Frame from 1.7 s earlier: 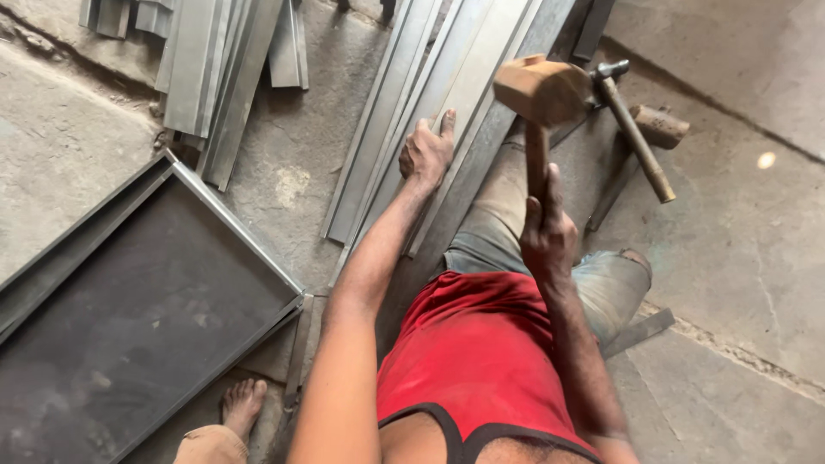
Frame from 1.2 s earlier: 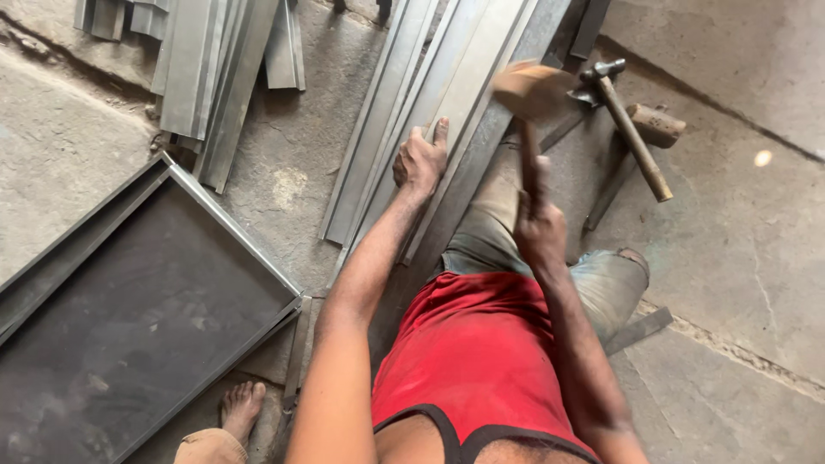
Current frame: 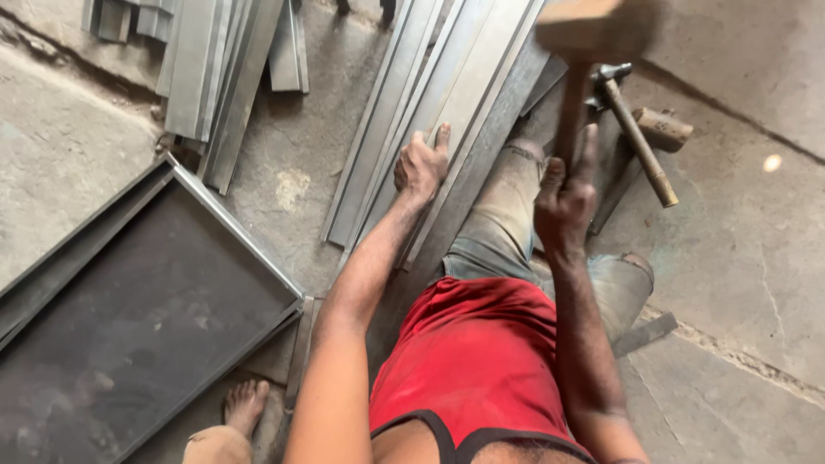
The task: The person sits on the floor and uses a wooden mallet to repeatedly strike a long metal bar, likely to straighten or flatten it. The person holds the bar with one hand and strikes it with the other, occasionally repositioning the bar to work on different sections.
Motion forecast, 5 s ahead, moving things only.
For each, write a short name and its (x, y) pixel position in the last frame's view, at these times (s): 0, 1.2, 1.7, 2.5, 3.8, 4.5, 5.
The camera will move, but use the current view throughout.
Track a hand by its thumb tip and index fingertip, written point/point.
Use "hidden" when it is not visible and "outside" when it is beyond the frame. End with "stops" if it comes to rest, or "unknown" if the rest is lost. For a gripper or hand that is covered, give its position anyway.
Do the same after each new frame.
wooden mallet with block head: (583, 54) (622, 54) (560, 32) outside outside outside outside
short folded sheet-metal channel: (462, 101) (453, 109) (452, 111) (451, 113) (455, 110) (457, 126) (452, 137)
left hand: (446, 129)/(427, 141) (443, 135)/(424, 154) (442, 136)/(422, 152) (441, 136)/(420, 146) (440, 145)/(420, 160) (441, 156)/(413, 162) (438, 163)/(410, 168)
right hand: (553, 164)/(587, 134) (565, 136)/(603, 111) (550, 130)/(580, 92) (578, 99)/(610, 66) (568, 79)/(601, 37) (582, 62)/(619, 14) (564, 46)/(605, 7)

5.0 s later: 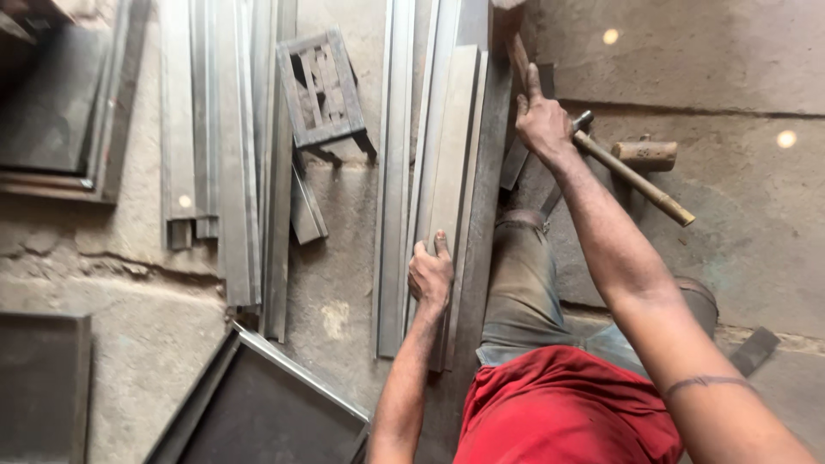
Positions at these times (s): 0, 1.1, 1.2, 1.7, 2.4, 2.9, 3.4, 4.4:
wooden mallet with block head: (512, 28) (596, 211) (599, 214) (595, 214) (600, 201) (600, 190) (498, 230) (553, 220)
short folded sheet-metal channel: (449, 206) (436, 221) (445, 206) (456, 129) (438, 87) (458, 151) (482, 119) (481, 144)
left hand: (441, 233)/(425, 244) (470, 191)/(404, 186) (489, 182)/(430, 168) (482, 130)/(432, 90) (457, 145)/(412, 101) (460, 196)/(436, 180) (487, 113)/(461, 104) (481, 114)/(472, 126)
right hand: (516, 101)/(535, 60) (596, 252)/(594, 241) (599, 253)/(597, 242) (597, 250)/(593, 240) (604, 246)/(602, 235) (609, 275)/(619, 242) (544, 298)/(545, 261) (556, 288)/(558, 252)

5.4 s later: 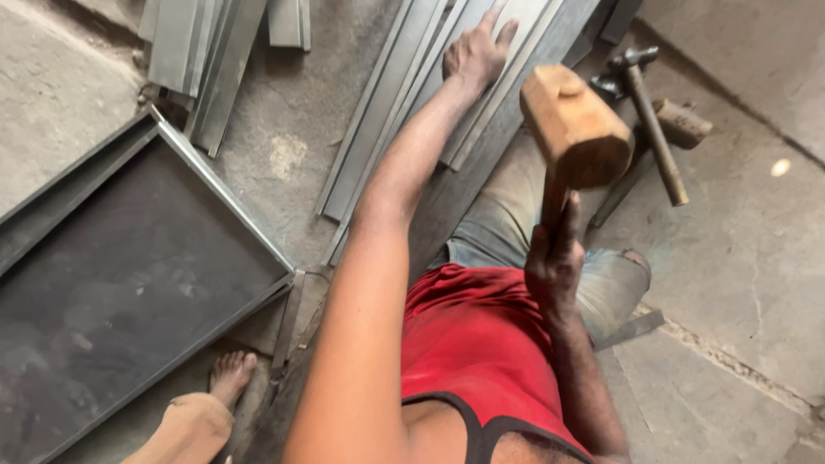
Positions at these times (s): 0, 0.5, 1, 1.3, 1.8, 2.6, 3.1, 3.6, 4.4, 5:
wooden mallet with block head: (570, 148) (543, 123) (557, 128) (561, 125) (582, 94) (589, 89) (617, 50) (594, 76) (603, 46) (599, 31)
short folded sheet-metal channel: (505, 52) (496, 42) (494, 50) (495, 54) (494, 50) (492, 56) (490, 65) (485, 74) (476, 90) (479, 88)
left hand: (512, 27)/(497, 3) (501, 35)/(487, 15) (490, 55)/(477, 36) (487, 66)/(473, 45) (480, 75)/(467, 54) (474, 91)/(461, 69) (467, 103)/(452, 79) (463, 117)/(449, 92) (457, 134)/(442, 106) (457, 136)/(443, 109)
right hand: (534, 223)/(566, 188) (530, 208)/(557, 171) (534, 205)/(569, 172) (536, 204)/(572, 170) (543, 192)/(579, 159) (557, 176)/(601, 143) (568, 163)/(606, 130) (567, 160)/(612, 124) (569, 147)/(600, 114) (570, 132)/(603, 99)

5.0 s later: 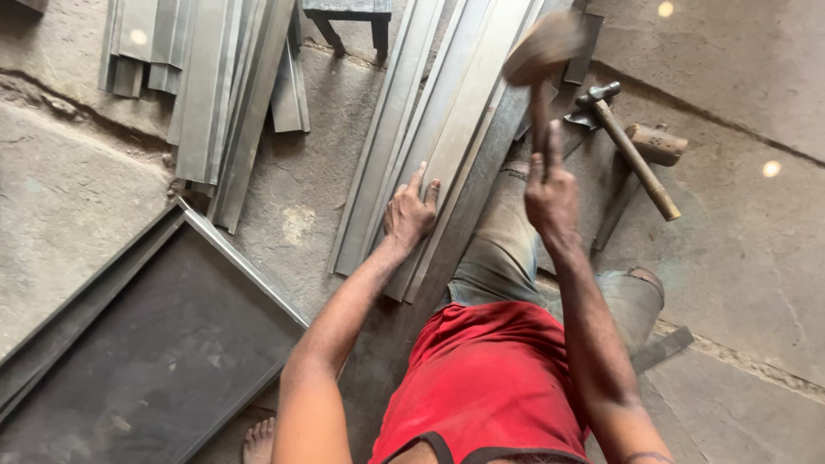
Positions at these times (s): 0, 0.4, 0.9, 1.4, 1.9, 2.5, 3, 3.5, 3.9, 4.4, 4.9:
wooden mallet with block head: (541, 71) (576, 36) (572, 22) (595, 17) (563, 25) (582, 11) (606, 15) (605, 16) (571, 25) (541, 83) (589, 193)
short folded sheet-metal channel: (451, 137) (453, 140) (457, 135) (458, 140) (458, 141) (458, 141) (458, 144) (458, 147) (461, 149) (455, 151) (421, 144)
left hand: (438, 181)/(425, 160) (437, 185)/(423, 163) (438, 186)/(423, 163) (436, 190)/(421, 168) (436, 192)/(423, 170) (434, 195)/(419, 172) (435, 199)/(418, 174) (436, 199)/(420, 175) (435, 199)/(420, 175) (442, 202)/(416, 173) (410, 223)/(366, 198)
right hand: (538, 160)/(562, 127) (555, 142)/(583, 106) (562, 119)/(595, 81) (573, 102)/(603, 66) (574, 109)/(594, 77) (579, 81)/(607, 48) (592, 45)/(621, 14) (594, 50)/(619, 20) (561, 110)/(585, 79) (543, 156)/(562, 123) (572, 232)/(581, 223)

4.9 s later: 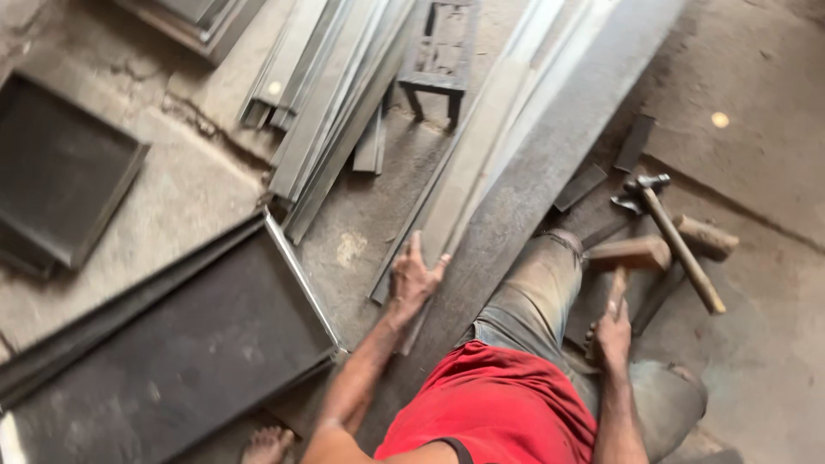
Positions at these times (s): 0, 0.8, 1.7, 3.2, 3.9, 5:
wooden mallet with block head: (625, 262) (617, 245) (613, 263) hidden (500, 184) (556, 96)
short folded sheet-metal channel: (467, 187) (351, 104) stops
long folded sheet-metal channel: (434, 174) (434, 174) (440, 160) (516, 189) (517, 203) (521, 193)
left hand: (447, 253)/(413, 227) (411, 219)/(387, 211) (391, 246)/(382, 230) (495, 210)/(469, 195) (494, 203)/(478, 187) (514, 181)/(503, 165)
right hand: (606, 297)/(617, 292) (590, 274)/(597, 274) (586, 288)/(592, 283) (579, 197)/(581, 166) (554, 241)/(548, 191) (594, 156)/(609, 124)

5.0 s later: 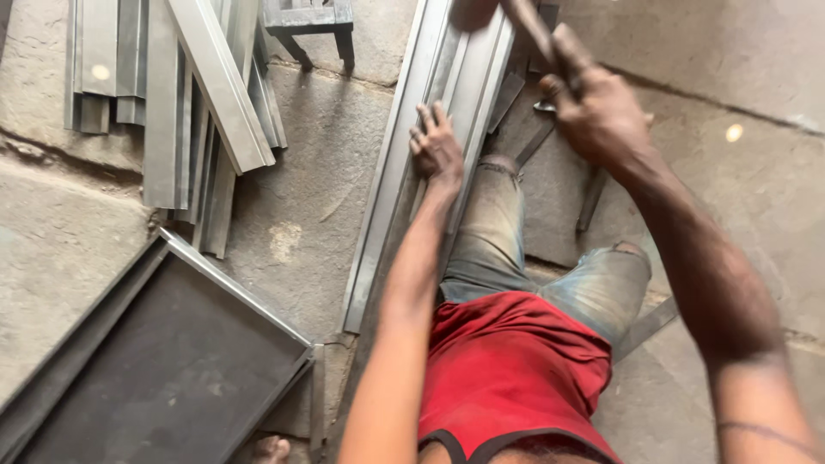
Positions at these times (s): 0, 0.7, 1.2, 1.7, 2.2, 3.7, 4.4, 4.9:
wooden mallet with block head: (496, 13) (654, 5) (770, 13) (624, 8) (471, 45) hidden outside (538, 51)
long folded sheet-metal channel: (459, 129) (465, 132) (462, 133) (452, 144) (463, 118) (472, 123) (470, 115) (475, 92)
left hand: (447, 115)/(431, 98) (443, 154)/(421, 137) (443, 144)/(422, 130) (434, 167)/(413, 152) (451, 104)/(427, 100) (456, 123)/(429, 116) (458, 115)/(433, 106) (457, 117)/(443, 106)
right hand: (552, 89)/(562, 43) (649, 87)/(684, 26) (679, 89)/(674, 54) (629, 65)/(620, 77) (543, 117)/(551, 104) outside (590, 9)/outside (576, 163)/(589, 130)

